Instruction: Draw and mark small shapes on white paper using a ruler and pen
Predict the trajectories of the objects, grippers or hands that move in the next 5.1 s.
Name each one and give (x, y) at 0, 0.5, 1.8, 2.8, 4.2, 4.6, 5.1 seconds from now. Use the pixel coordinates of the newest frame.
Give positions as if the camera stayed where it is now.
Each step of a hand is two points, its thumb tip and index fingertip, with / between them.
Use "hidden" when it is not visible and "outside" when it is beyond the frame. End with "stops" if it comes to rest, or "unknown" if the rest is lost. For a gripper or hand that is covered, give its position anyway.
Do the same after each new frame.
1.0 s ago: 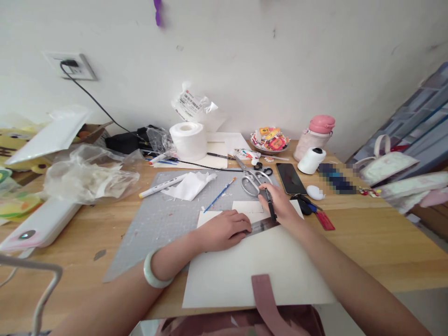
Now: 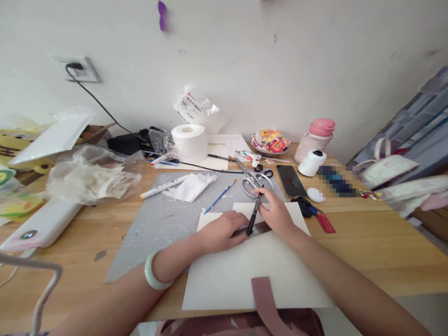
black pen: (255, 213) (257, 205) (252, 202) (274, 196) (267, 194) (263, 200) (263, 200)
small black pen cap: (250, 230) (247, 219) (231, 223) (226, 200) (237, 201) stops
left hand: (248, 238)/(250, 228) (241, 211)/(252, 212) (240, 214)/(238, 210) (233, 202)/(232, 195) (239, 194)/(236, 199) (238, 199)/(241, 199) (233, 198)/(240, 199)
right hand: (260, 202)/(253, 193) (266, 199)/(262, 182) (266, 194)/(261, 185) (260, 194)/(254, 194) (252, 196)/(247, 202) (249, 203)/(244, 210) (249, 203)/(244, 210)

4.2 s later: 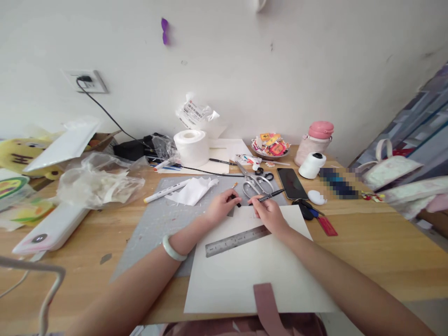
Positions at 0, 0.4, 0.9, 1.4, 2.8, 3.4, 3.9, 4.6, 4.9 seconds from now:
black pen: (267, 197) (263, 202) (263, 202) (262, 203) (261, 204) (260, 204) (260, 204) (261, 209) (257, 215)
left hand: (240, 197)/(236, 202) (238, 202)/(242, 202) (234, 201)/(241, 202) (233, 203)/(236, 200) (240, 202)/(238, 201) stops
right hand: (253, 199)/(247, 205) (249, 205)/(245, 212) (249, 206)/(245, 213) (249, 207)/(245, 214) (249, 208)/(248, 216) (248, 208)/(246, 215) (248, 208)/(247, 215) (247, 210)/(245, 210) (246, 215)/(240, 214)

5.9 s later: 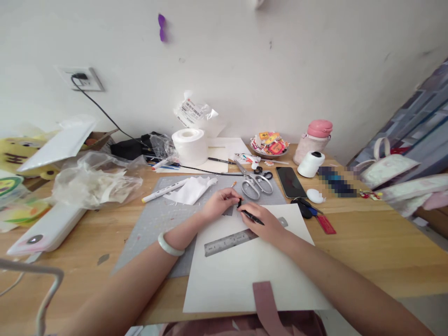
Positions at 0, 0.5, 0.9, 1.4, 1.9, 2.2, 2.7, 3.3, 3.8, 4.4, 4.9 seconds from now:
black pen: (251, 217) (252, 216) (253, 215) (254, 214) (255, 213) (256, 212) (257, 207) (243, 180) (231, 185) stops
right hand: (244, 216)/(237, 214) (244, 215)/(238, 213) (245, 215)/(238, 213) (246, 215)/(239, 214) (246, 213)/(240, 213) (248, 212)/(241, 212) (249, 210)/(243, 209) (236, 181)/(242, 187) (227, 190)/(235, 192) (234, 196)/(236, 195) (234, 195)/(236, 194)

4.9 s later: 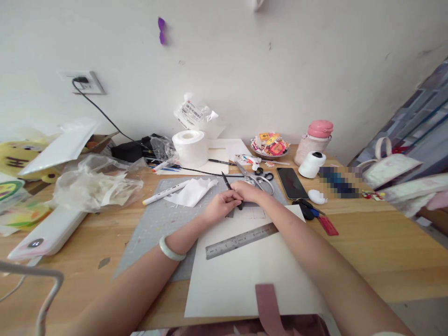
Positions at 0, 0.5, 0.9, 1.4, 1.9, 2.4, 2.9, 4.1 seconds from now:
black pen: (230, 189) (233, 187) (264, 191) (261, 198) (260, 199) (260, 198) (260, 198) (265, 195)
right hand: (235, 197)/(237, 196) (231, 189)/(237, 191) (251, 187)/(250, 191) (249, 200)/(251, 203) (248, 201)/(250, 203) (248, 201)/(251, 204) (249, 201)/(251, 205) (257, 194)/(258, 197)

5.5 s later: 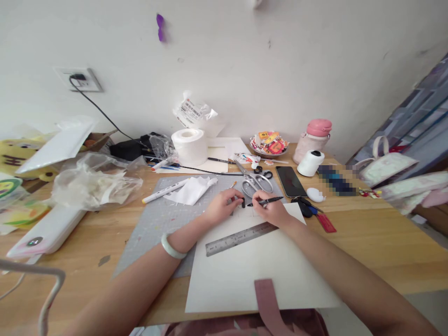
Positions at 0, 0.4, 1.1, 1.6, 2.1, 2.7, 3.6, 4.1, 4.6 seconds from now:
black pen: (265, 202) (262, 204) (254, 213) (257, 207) (261, 196) (261, 195) (253, 185) (246, 183) (242, 184)
right hand: (254, 202)/(254, 205) (251, 204)/(250, 207) (247, 210)/(247, 215) (249, 207)/(249, 210) (250, 199)/(252, 203) (250, 197)/(251, 201) (246, 186)/(252, 194) (239, 187)/(246, 195) (236, 188)/(243, 193)

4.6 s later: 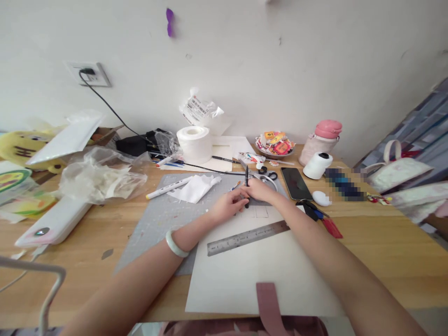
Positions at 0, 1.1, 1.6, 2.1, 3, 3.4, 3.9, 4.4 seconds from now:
black pen: (246, 184) (242, 183) (244, 181) (244, 181) (268, 197) (267, 198) (271, 196) (273, 194)
right hand: (240, 188)/(247, 194) (236, 189)/(246, 193) (237, 188)/(245, 192) (239, 188)/(247, 191) (255, 196)/(255, 201) (255, 199)/(256, 203) (262, 193)/(260, 197) (262, 193)/(260, 197)

